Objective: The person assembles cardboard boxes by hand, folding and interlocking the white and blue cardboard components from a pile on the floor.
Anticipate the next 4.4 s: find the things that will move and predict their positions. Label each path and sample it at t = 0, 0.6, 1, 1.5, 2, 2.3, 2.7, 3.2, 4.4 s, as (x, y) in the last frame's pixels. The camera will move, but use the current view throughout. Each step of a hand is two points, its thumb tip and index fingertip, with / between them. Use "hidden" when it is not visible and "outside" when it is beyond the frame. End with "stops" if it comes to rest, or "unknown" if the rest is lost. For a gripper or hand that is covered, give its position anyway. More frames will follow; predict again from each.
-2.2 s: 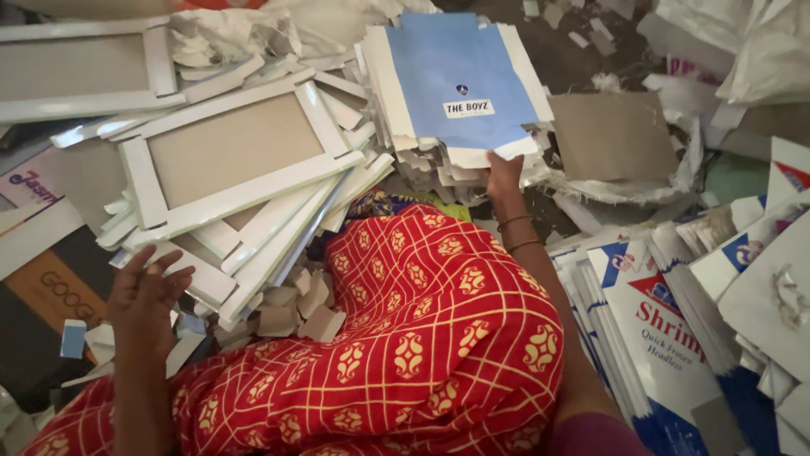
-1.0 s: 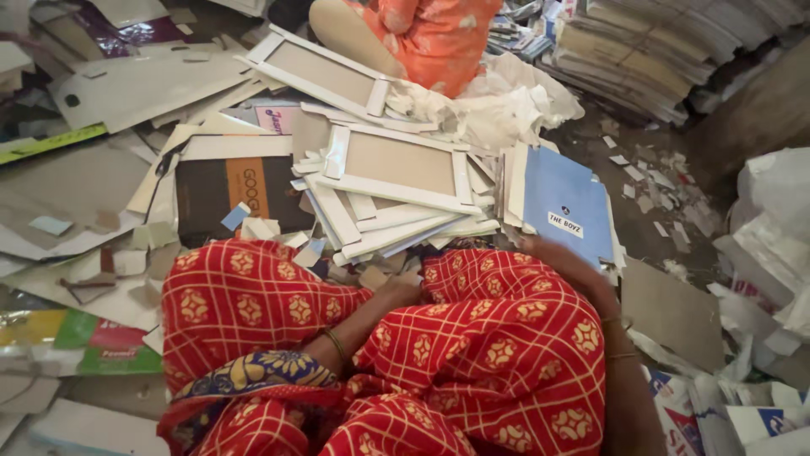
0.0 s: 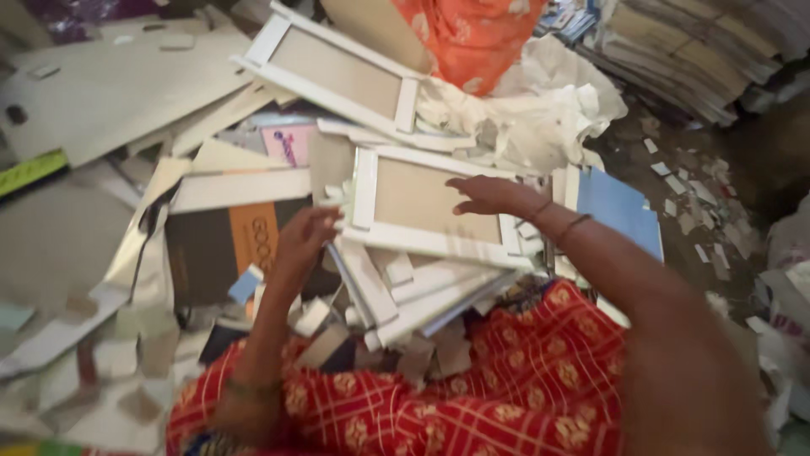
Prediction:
flat cardboard box blank with white folded edges: (433, 203) (446, 212) (435, 242) (441, 157) (374, 86) (348, 58) (409, 62) (462, 113) (496, 3)
left hand: (332, 223)/(336, 214) (313, 223)/(330, 209) (326, 228)/(340, 213) (293, 224)/(313, 211) (271, 220)/(292, 207) (265, 218)/(286, 205) (276, 218)/(295, 205) (290, 214)/(308, 201) (285, 207)/(302, 193)
right hand: (458, 209)/(452, 179) (466, 187)/(465, 165) (466, 226)/(457, 182) (548, 116)/(534, 114) (467, 13)/outside (403, 65)/(413, 35) (468, 78)/(474, 47) (521, 142)/(532, 111) (541, 15)/outside

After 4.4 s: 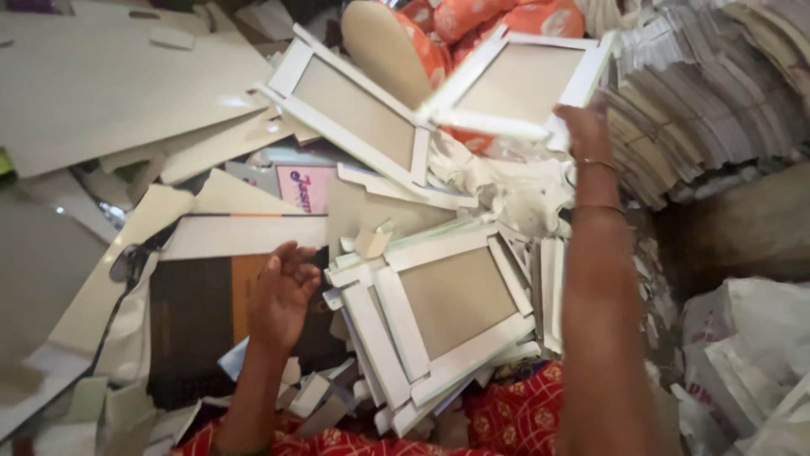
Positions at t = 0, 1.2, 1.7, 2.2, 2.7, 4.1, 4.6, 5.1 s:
flat cardboard box blank with white folded edges: (521, 84) (554, 159) (415, 285) (389, 303) (376, 307) (364, 292) (361, 300) (382, 308)
left hand: (270, 265)/(292, 248) (330, 295)/(340, 257) (309, 292)/(325, 280) (304, 294)/(322, 287) (285, 296)/(298, 289) (285, 297)/(297, 287) (282, 301)/(299, 294) (302, 319)/(306, 312)
right hand: (553, 101)/(568, 86) (596, 210)/(649, 168) (516, 301)/(516, 239) (488, 332)/(483, 281) (486, 335)/(489, 273) (545, 332)/(613, 253) (623, 451)/(619, 351) (459, 331)/(465, 293)

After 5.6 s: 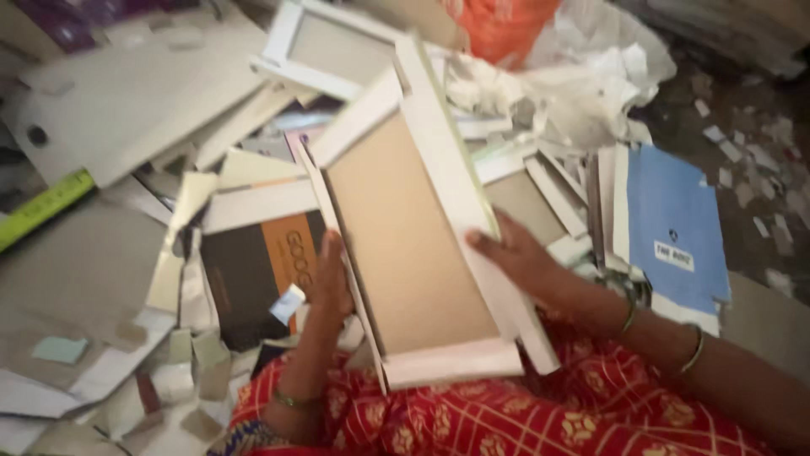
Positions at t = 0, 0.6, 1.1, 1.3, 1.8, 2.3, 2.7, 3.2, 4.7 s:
flat cardboard box blank with white folded edges: (408, 234) (401, 229) (393, 221) (395, 233) (400, 234) (401, 233) (404, 240) (400, 233) (403, 229)
left hand: (336, 229)/(347, 224) (344, 242)/(316, 202) (339, 230)/(303, 197) (343, 237)/(306, 204) (346, 238)/(307, 206) (346, 237)/(305, 205) (348, 239)/(312, 205) (343, 236)/(309, 203) (359, 236)/(315, 205)
right hand: (471, 235)/(470, 207) (476, 250)/(471, 218) (524, 217)/(595, 120) (526, 221)/(590, 128) (520, 231)/(573, 139) (515, 237)/(563, 146) (534, 179)/(592, 91) (500, 174)/(509, 97) (464, 245)/(460, 223)

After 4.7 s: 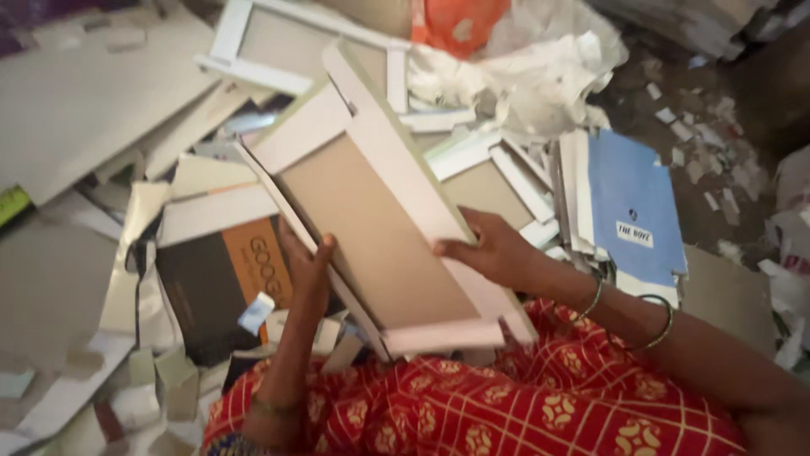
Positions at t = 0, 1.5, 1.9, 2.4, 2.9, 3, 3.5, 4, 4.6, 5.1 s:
flat cardboard box blank with white folded edges: (377, 231) (520, 133) (427, 254) (462, 243) (435, 159) (462, 142) (405, 87) (383, 183) (431, 224) (463, 241)
left hand: (334, 240)/(286, 211) (323, 240)/(316, 201) (371, 254)/(311, 212) (316, 251)/(336, 244) (207, 260)/(269, 211) (248, 266)/(307, 219) (336, 214)/(362, 205) (302, 219)/(285, 203) (285, 236)/(283, 211) (326, 228)/(251, 192)
right hand: (438, 244)/(435, 220) (622, 90)/(605, 29) (456, 247)/(410, 221) (526, 140)/(499, 121) (586, 104)/(594, 93) (581, 123)/(586, 103) (498, 186)/(515, 145) (453, 305)/(457, 314) (569, 189)/(572, 143) (604, 215)/(598, 180)

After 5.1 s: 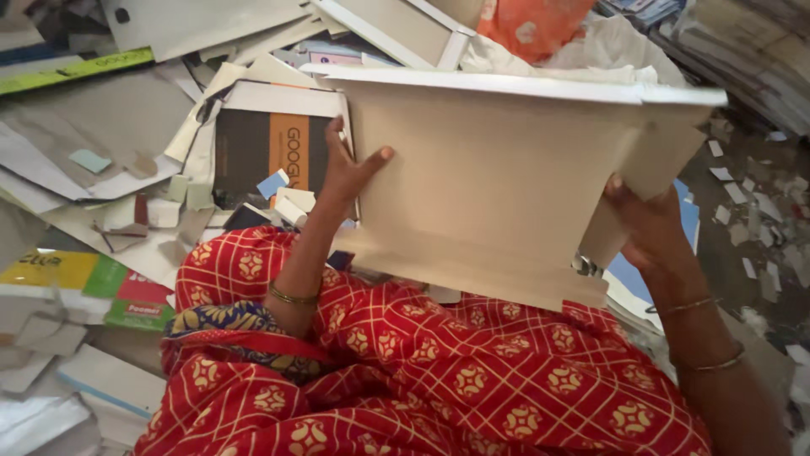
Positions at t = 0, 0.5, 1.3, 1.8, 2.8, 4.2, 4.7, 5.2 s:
flat cardboard box blank with white folded edges: (487, 187) (498, 181) (469, 184) (473, 181) (457, 192) (413, 86) (495, 56) (479, 186)
left hand: (388, 154)/(345, 121) (349, 138)/(358, 125) (540, 109)/outside (498, 98)/outside (330, 199)/(294, 166) (359, 146)/(359, 118) (355, 115)/(316, 79) (385, 134)/(380, 114)
right hand: (606, 182)/(610, 158) (638, 187)/(648, 174) (587, 185)/(585, 168) (584, 188)/(584, 171) (560, 191)/(568, 175) (578, 157)/(611, 108) outside (467, 124)/(443, 107)

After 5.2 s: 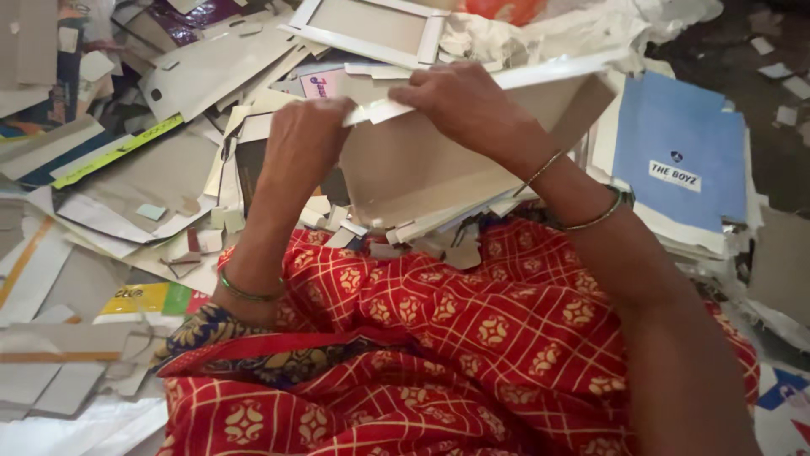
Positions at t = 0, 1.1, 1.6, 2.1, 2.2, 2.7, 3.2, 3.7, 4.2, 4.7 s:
flat cardboard box blank with white folded edges: (449, 152) (458, 162) (466, 50) (299, 101) (198, 97) (259, 168) (261, 165) (277, 190) (328, 187) (262, 138)
left hand: (358, 125)/(351, 109) (336, 125)/(332, 117) (304, 140)/(252, 97) (215, 38)/outside (151, 59)/outside (304, 132)/(305, 120) (353, 164)/(372, 146) (381, 194)/(379, 188) (369, 164)/(370, 152) (306, 98)/(315, 92)
right hand: (421, 98)/(396, 89) (402, 114)/(402, 116) outside (473, 89)/(479, 74) (474, 127)/(478, 117) (470, 221)/(483, 223) (405, 151)/(401, 146) (395, 196)/(397, 184) (390, 162)/(385, 156) (448, 98)/(433, 97)

